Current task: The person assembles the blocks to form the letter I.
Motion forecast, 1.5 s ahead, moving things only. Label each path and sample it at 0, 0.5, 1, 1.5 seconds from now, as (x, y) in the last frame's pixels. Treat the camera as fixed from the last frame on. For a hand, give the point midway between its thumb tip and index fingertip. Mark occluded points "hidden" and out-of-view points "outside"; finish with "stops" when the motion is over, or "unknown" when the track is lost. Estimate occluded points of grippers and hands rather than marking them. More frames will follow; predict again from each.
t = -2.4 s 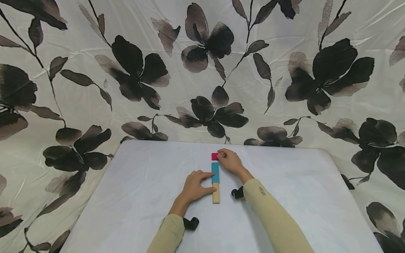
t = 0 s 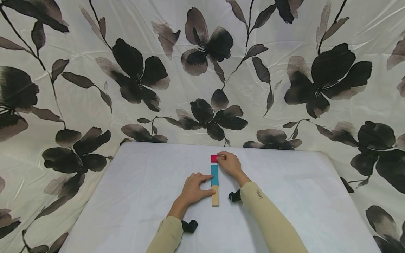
right hand: (211, 156) (211, 156) (214, 154) (227, 153)

